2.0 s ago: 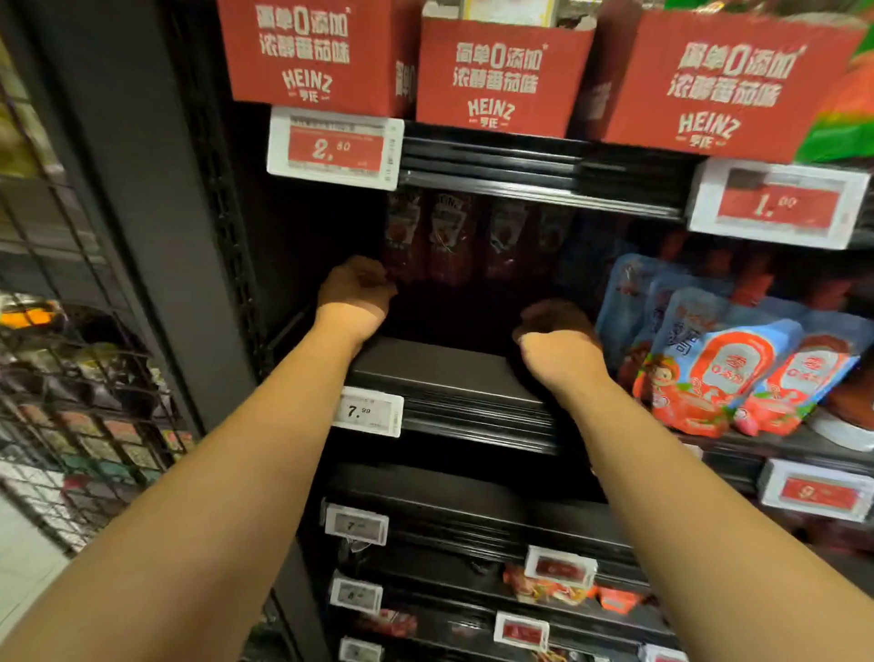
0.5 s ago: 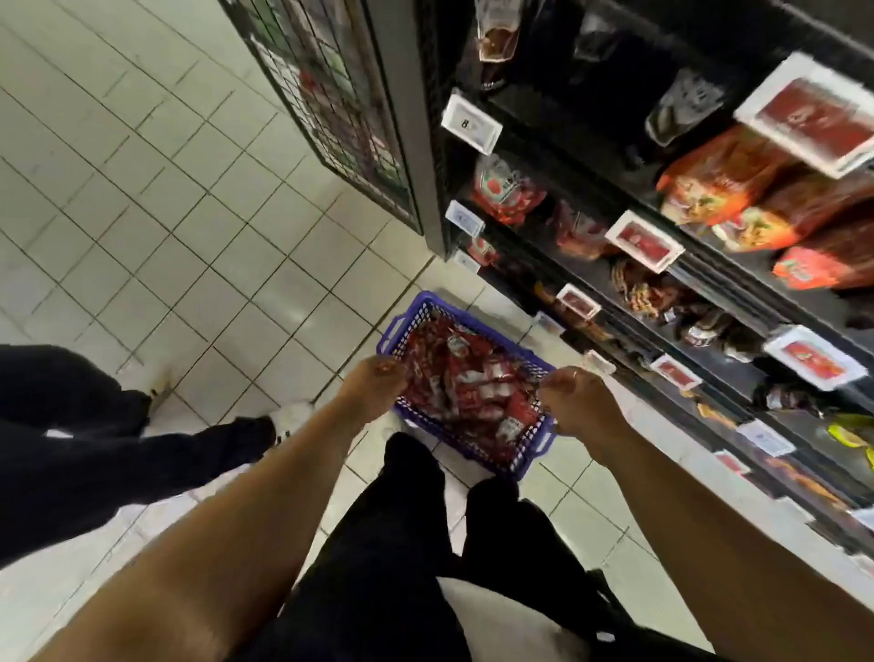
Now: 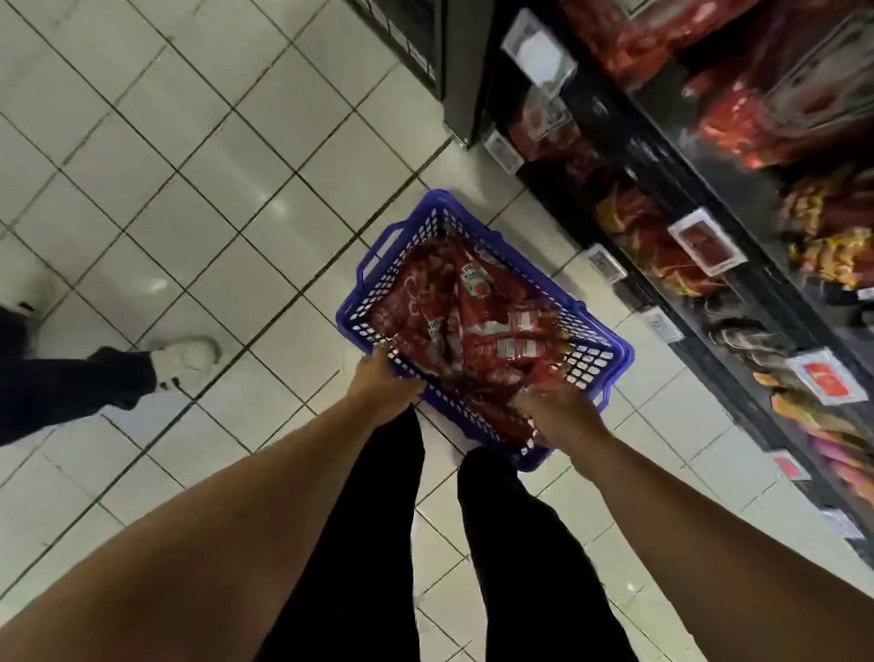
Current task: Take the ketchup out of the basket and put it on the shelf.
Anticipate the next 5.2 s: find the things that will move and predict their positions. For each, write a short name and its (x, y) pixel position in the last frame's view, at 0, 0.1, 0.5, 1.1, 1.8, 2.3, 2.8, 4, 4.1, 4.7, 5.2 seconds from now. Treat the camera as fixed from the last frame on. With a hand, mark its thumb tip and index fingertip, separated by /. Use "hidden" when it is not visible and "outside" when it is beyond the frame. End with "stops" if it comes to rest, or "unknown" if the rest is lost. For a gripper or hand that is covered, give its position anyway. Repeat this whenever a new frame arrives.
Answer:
red Heinz ketchup pouch: hidden (433, 300) (433, 300) (435, 323) (485, 187) hidden hidden hidden hidden hidden hidden
red Heinz ketchup pouch: (478, 289) (478, 289) (468, 288) (472, 309) (676, 261) hidden hidden hidden hidden hidden hidden
left hand: (423, 384)/(401, 352) (434, 361)/(409, 334) (445, 322)/(412, 306) (423, 311)/(430, 318) outside/(446, 99) unknown
right hand: (508, 396)/(519, 404) (493, 358)/(503, 367) (460, 286)/(498, 298) (465, 327)/(465, 321) (637, 289)/(584, 261) unknown

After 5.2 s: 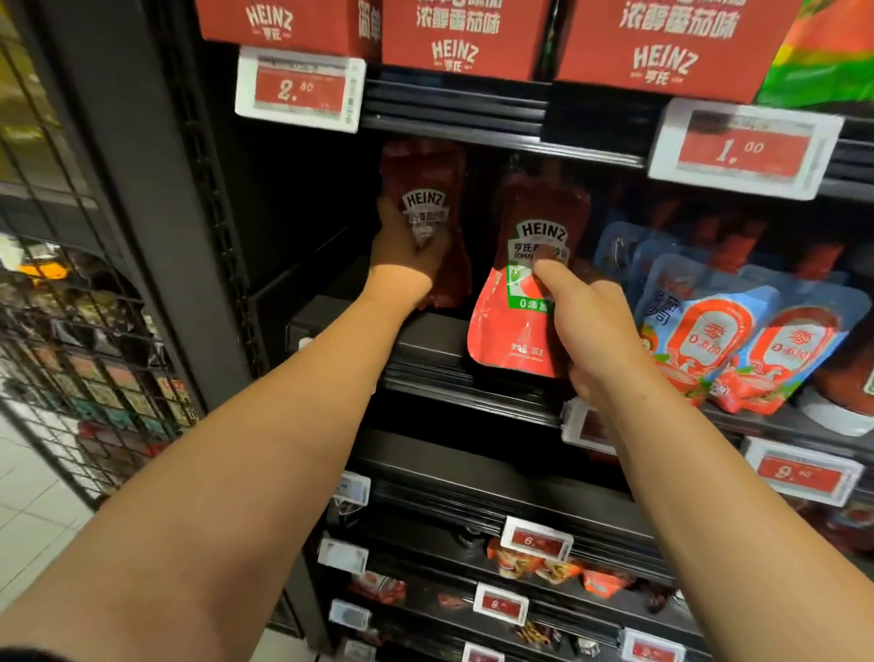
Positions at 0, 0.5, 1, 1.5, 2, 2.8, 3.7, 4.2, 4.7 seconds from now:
red Heinz ketchup pouch: (426, 222) (441, 217) (454, 212) (473, 207) (487, 209) (493, 206) stops
red Heinz ketchup pouch: (530, 276) (523, 237) (524, 223) (549, 216) (543, 217) (548, 209) stops
left hand: (446, 228)/(403, 207) (449, 239)/(424, 198) (456, 263)/(431, 212) (474, 249)/(444, 190) (479, 253)/(453, 208) (450, 246)/(431, 214) (441, 249)/(429, 224) (383, 274)/(387, 260) (305, 365)/(311, 350)
right hand: (532, 262)/(531, 273) (521, 224)/(526, 220) (472, 249)/(534, 224) (498, 242)/(580, 221) (505, 252)/(568, 233) (501, 270)/(526, 232) (477, 275)/(498, 244) (503, 278)/(508, 270) (525, 382)/(515, 372)

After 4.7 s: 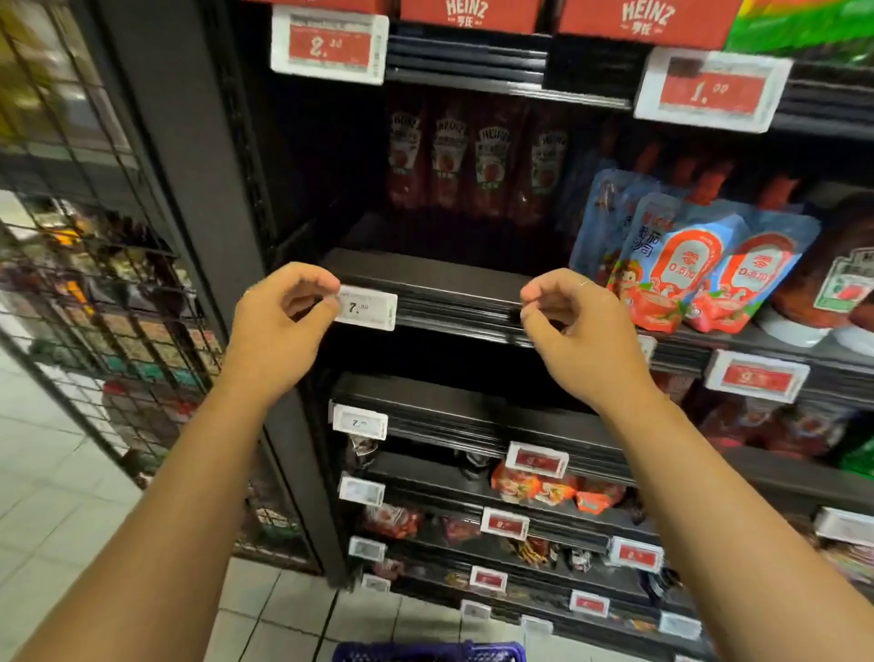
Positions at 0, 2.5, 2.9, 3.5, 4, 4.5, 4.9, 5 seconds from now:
red Heinz ketchup pouch: hidden hidden outside outside (370, 569) (448, 447) (434, 346) (420, 319)
red Heinz ketchup pouch: hidden outside outside (482, 615) (480, 573) (539, 444) (542, 361) (534, 344)
right hand: (529, 311)/(521, 301) outside outside (486, 578)/(465, 600) (458, 606)/(451, 556) (512, 471)/(523, 404) (521, 354)/(517, 342) (517, 328)/(513, 322)

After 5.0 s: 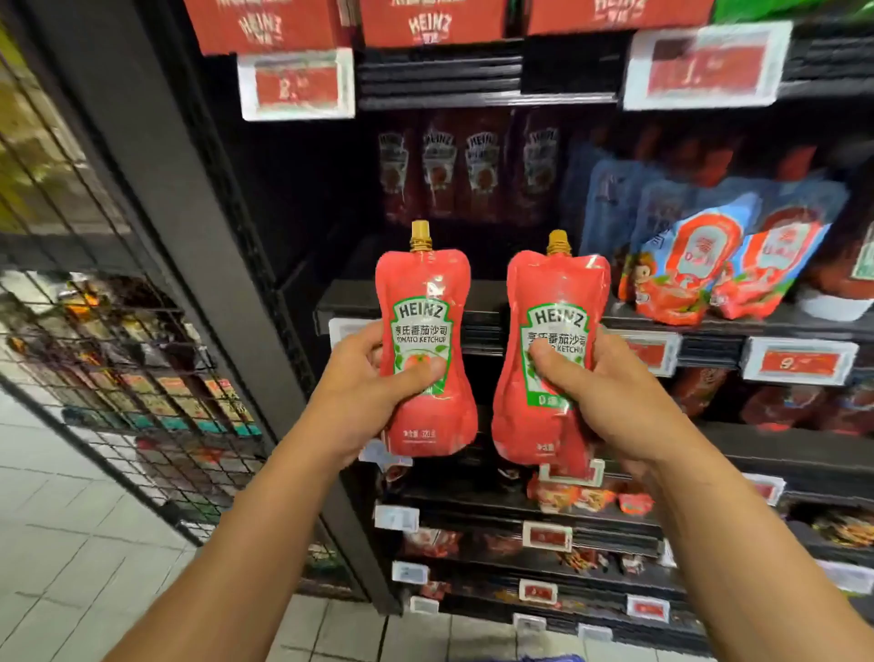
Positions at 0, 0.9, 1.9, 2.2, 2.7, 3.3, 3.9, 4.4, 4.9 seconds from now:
red Heinz ketchup pouch: (425, 351) (372, 202) (381, 192) (379, 190) (360, 182) (360, 182) (360, 182) (360, 182) (380, 186)
red Heinz ketchup pouch: (549, 358) (508, 238) (466, 188) (461, 188) (451, 230) (448, 246) (434, 254) (507, 215) (482, 199)
left hand: (444, 361)/(432, 331) (414, 216)/(372, 179) (420, 232)/(370, 184) (414, 233)/(360, 174) (465, 269)/(457, 207) (454, 266)/(452, 220) (412, 247)/(425, 217) (405, 245)/(395, 233) (415, 226)/(357, 189)
right hand: (529, 344)/(524, 336) (494, 227)/(493, 241) (441, 241)/(468, 205) (445, 243)/(464, 212) (464, 185)/(454, 261) (479, 210)/(510, 215) (517, 216)/(512, 235) (490, 230)/(508, 230) (462, 212)/(479, 193)

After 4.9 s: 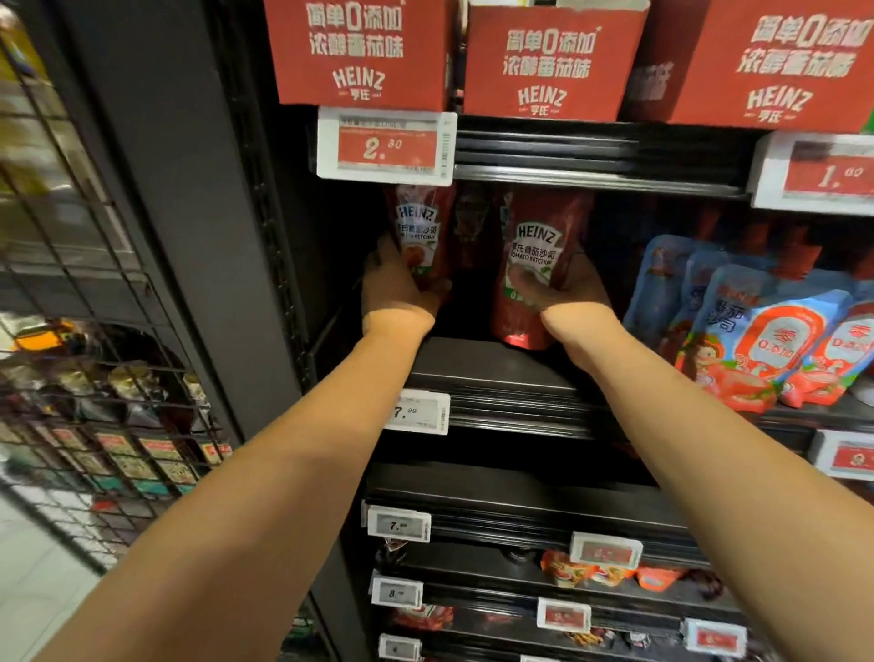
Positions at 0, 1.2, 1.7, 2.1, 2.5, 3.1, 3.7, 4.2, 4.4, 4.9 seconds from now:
red Heinz ketchup pouch: (535, 263) (467, 231) (461, 225) stops
left hand: (448, 281)/(386, 237) (436, 265)/(398, 241) (431, 266)/(395, 243) (428, 272)/(425, 261) (417, 323)/(422, 311) outside outside outside outside outside
right hand: (508, 274)/(524, 254) (466, 280)/(485, 255) (477, 283)/(487, 272) (539, 314)/(543, 308) (616, 403)/(613, 384) outside outside outside outside outside

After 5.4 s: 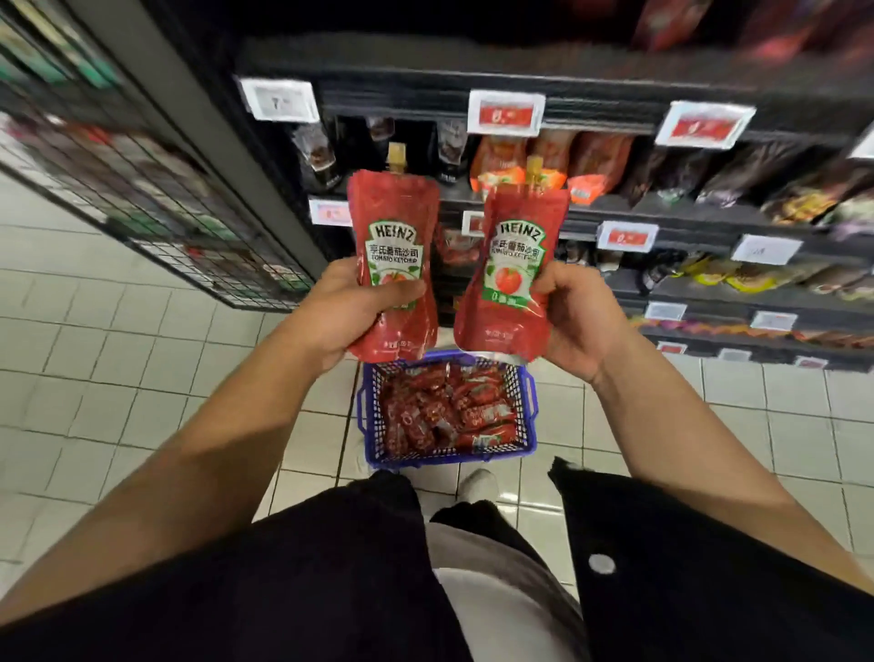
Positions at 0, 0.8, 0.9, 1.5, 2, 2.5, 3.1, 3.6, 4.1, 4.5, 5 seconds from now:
red Heinz ketchup pouch: (393, 263) outside outside outside outside outside outside outside outside outside outside
red Heinz ketchup pouch: (512, 270) outside outside outside outside outside outside outside outside outside outside
left hand: (422, 294)/(421, 272) outside outside outside outside outside outside outside outside outside outside
right hand: (524, 287)/(491, 261) outside outside outside outside outside outside outside outside outside outside

